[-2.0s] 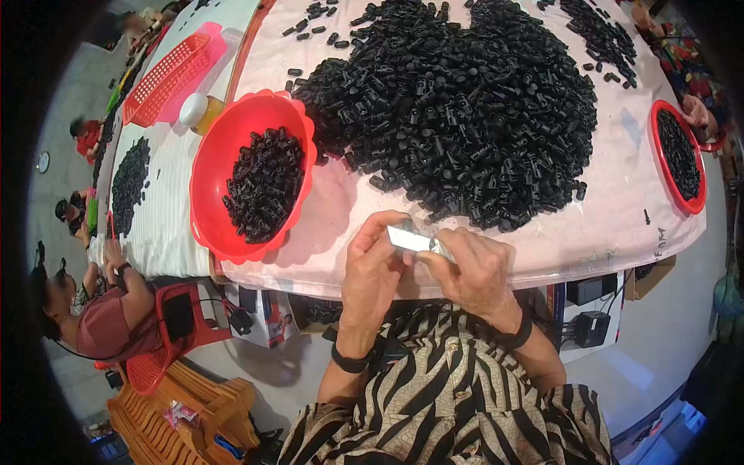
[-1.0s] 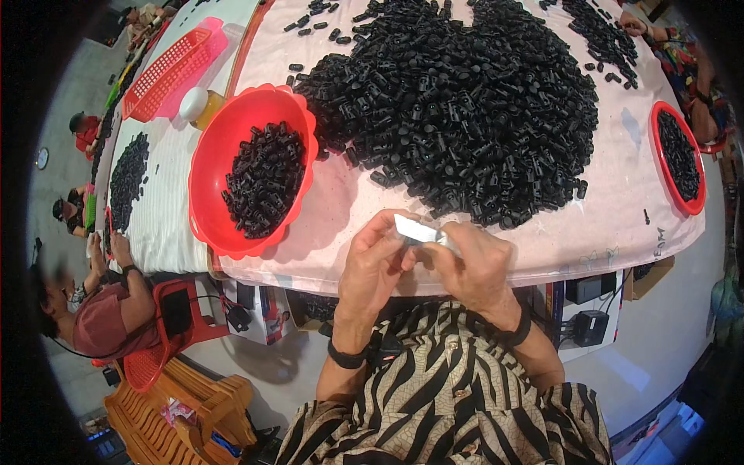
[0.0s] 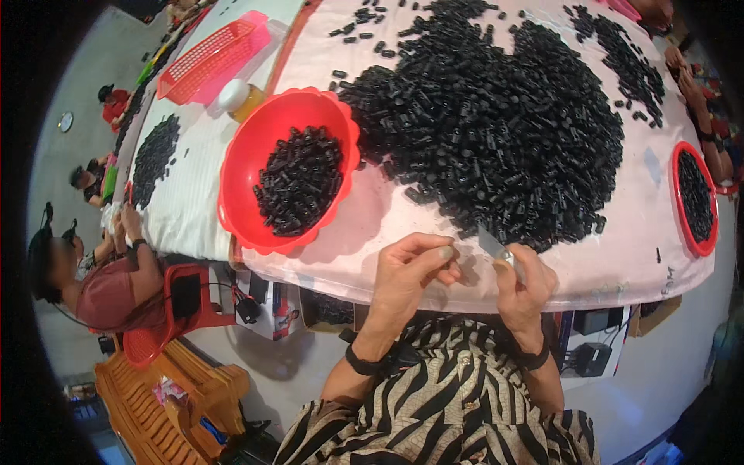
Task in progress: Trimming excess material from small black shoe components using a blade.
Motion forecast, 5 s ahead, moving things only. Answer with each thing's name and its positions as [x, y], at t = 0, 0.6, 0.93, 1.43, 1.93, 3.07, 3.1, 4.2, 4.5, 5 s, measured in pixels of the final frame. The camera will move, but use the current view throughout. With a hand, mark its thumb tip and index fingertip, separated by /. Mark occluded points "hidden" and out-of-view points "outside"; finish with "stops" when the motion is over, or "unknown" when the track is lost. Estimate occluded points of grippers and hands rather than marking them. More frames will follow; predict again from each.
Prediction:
metal trimming knife: [500, 251] [498, 250] [504, 251] [502, 249] [501, 249] [497, 249] [497, 248] [495, 245] [492, 244] [480, 243]
small black shoe component: hidden hidden [472, 231] [451, 235] [438, 235] [442, 239] [443, 239] [431, 238] [432, 242] [435, 244]
left hand: [442, 251]/[448, 243] [278, 183]/[282, 173] [467, 243]/[468, 230] [450, 247]/[451, 226] [430, 249]/[433, 231] [434, 250]/[437, 234] [433, 250]/[437, 233] [419, 245]/[425, 231] [416, 243]/[433, 221] [432, 249]/[438, 232]
right hand: [496, 260]/[509, 249] [492, 259]/[507, 246] [498, 259]/[511, 247] [498, 257]/[511, 247] [496, 259]/[509, 249] [495, 259]/[508, 248] [495, 259]/[508, 248] [491, 254]/[505, 246] [489, 254]/[500, 245] [481, 253]/[489, 242]

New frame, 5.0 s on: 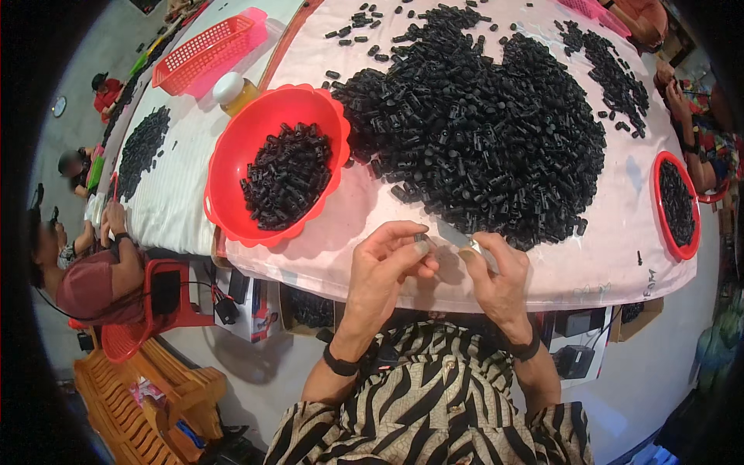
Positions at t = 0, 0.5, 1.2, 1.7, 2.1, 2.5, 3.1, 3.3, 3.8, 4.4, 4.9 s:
metal trimming knife: [465, 242] [461, 245] [442, 255] [440, 255] [438, 252] [435, 253] [433, 252] [432, 252] [464, 232] [463, 233] [506, 240]
left hand: [418, 245]/[423, 229] [408, 236]/[421, 230] [407, 241]/[420, 223] [408, 240]/[419, 222] [407, 239]/[418, 226] [406, 236]/[417, 226] [407, 237]/[410, 221] [404, 236]/[412, 224] [411, 238]/[423, 222] [428, 252]/[431, 234] [318, 214]/[317, 204]
right hand: [466, 251]/[474, 241] [461, 253]/[470, 242] [445, 262]/[454, 243] [441, 263]/[452, 243] [440, 261]/[452, 245] [436, 261]/[451, 247] [436, 259]/[456, 248] [431, 260]/[453, 248] [460, 243]/[476, 234] [462, 242]/[476, 235] [501, 252]/[514, 243]

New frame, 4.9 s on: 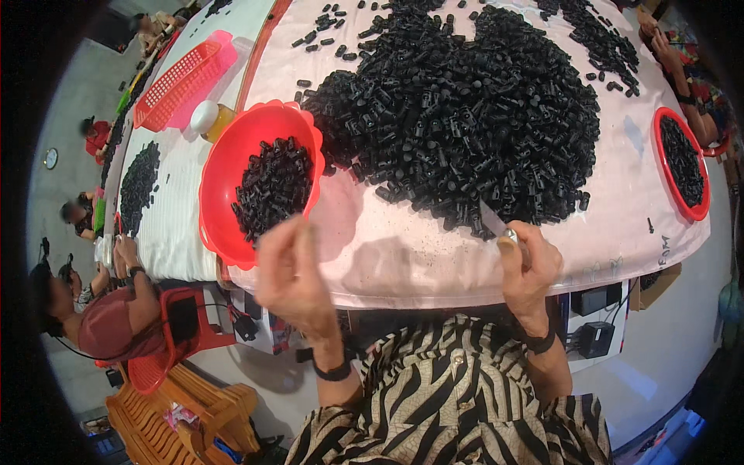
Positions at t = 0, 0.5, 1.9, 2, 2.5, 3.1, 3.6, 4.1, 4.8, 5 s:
metal trimming knife: [501, 228] [490, 232] [484, 234] stops
small black shoe component: hidden hidden [401, 217] [403, 218] [411, 224] [404, 223] [408, 229] [403, 229] [404, 237] [398, 240]
left hand: [302, 231]/[299, 221] [412, 197]/[403, 185] [394, 227]/[397, 209] [393, 228]/[398, 211] [400, 231]/[407, 219] [404, 233]/[398, 219] [400, 235]/[400, 226] [397, 238]/[395, 227] stops
right hand: [496, 242]/[510, 230] [488, 243]/[500, 231] [480, 244]/[496, 232] stops

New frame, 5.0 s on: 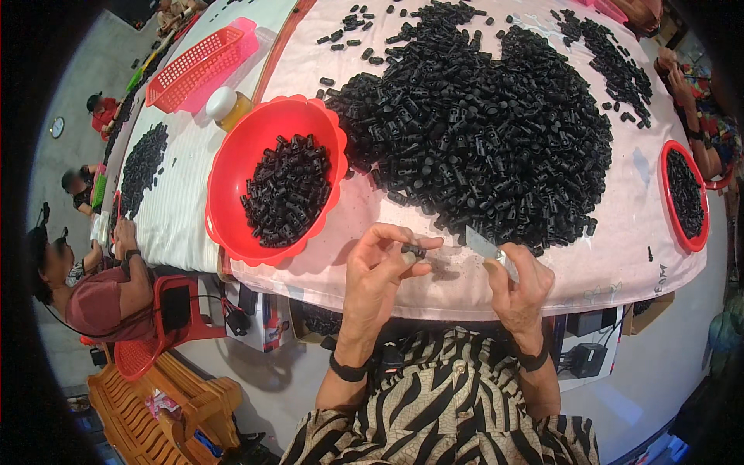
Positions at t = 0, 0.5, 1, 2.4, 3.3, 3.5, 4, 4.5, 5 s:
metal trimming knife: [492, 252] [492, 251] [491, 250] [457, 256] [443, 271] [443, 270] [442, 271] [441, 269] [452, 265]
small black shoe component: [414, 250] [420, 249] [417, 265] [418, 262] [423, 253] stops
left hand: [414, 253]/[411, 233] [413, 252]/[416, 233] [416, 256]/[417, 247] [412, 257]/[418, 244] [407, 255]/[420, 237] stops
right hand: [487, 260]/[505, 249] [487, 259]/[504, 249] [486, 259]/[503, 249] [460, 267]/[471, 253] [444, 280]/[460, 265] [444, 280]/[460, 265] [441, 279]/[458, 266] [439, 281]/[459, 264] [449, 274]/[467, 261]

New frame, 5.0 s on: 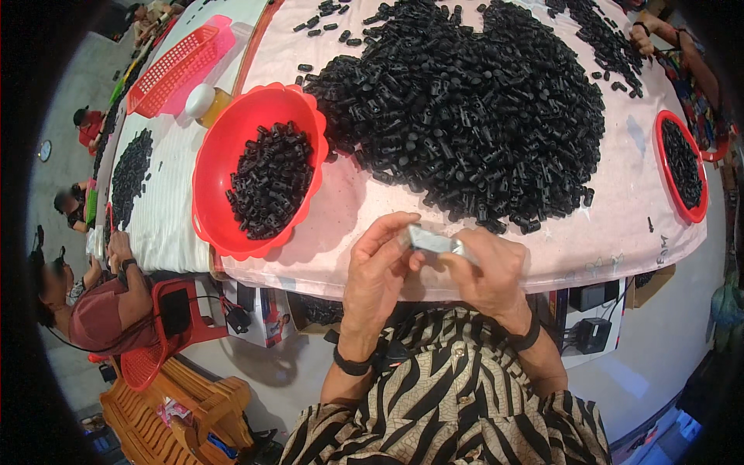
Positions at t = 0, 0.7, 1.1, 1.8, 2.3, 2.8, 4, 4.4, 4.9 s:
metal trimming knife: [444, 244] [520, 222] [514, 224] [510, 226] [506, 222] [503, 224] stops
small black shoe component: hidden hidden hidden hidden hidden [423, 201] [420, 215] [408, 222] [410, 224]
left hand: [402, 238]/[413, 218] [422, 248]/[424, 226] [420, 249]/[422, 225] [413, 241]/[415, 224] [380, 204]/[376, 192] [421, 215]/[415, 195] [408, 228]/[417, 215] [400, 228]/[407, 204] [402, 226]/[409, 207]
right hand: [442, 254]/[460, 238] [511, 231]/[521, 224] [510, 231]/[521, 223] [507, 232]/[519, 223] [502, 231]/[516, 222] [499, 232]/[513, 223] stops

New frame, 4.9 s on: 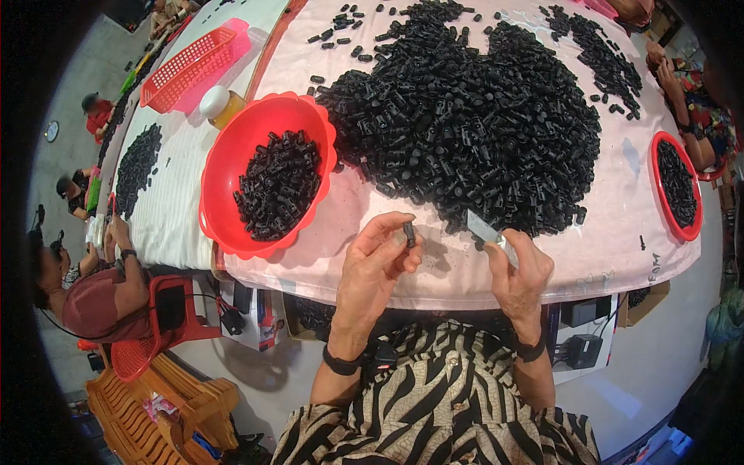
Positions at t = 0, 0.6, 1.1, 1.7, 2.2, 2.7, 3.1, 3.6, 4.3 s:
metal trimming knife: [493, 237] [489, 238] [437, 256] [435, 253] [435, 256] [458, 246] [488, 241] [479, 244] [430, 266]
small black shoe component: [409, 234] [407, 238] [418, 237] [419, 238] [418, 240] [419, 243] [420, 247] [421, 243] [416, 246]
left hand: [402, 235]/[409, 218] [398, 238]/[409, 226] [402, 238]/[417, 224] [404, 244]/[415, 232] [402, 245]/[416, 230] [406, 241]/[418, 224] [414, 247]/[423, 235] [416, 250]/[422, 227] [400, 246]/[414, 232]
right hand: [490, 242]/[504, 236] [489, 244]/[503, 236] [441, 265]/[453, 248] [440, 261]/[452, 250] [437, 264]/[452, 252] [455, 255]/[470, 241] [482, 249]/[498, 239] [475, 251]/[491, 241] [433, 274]/[445, 260]

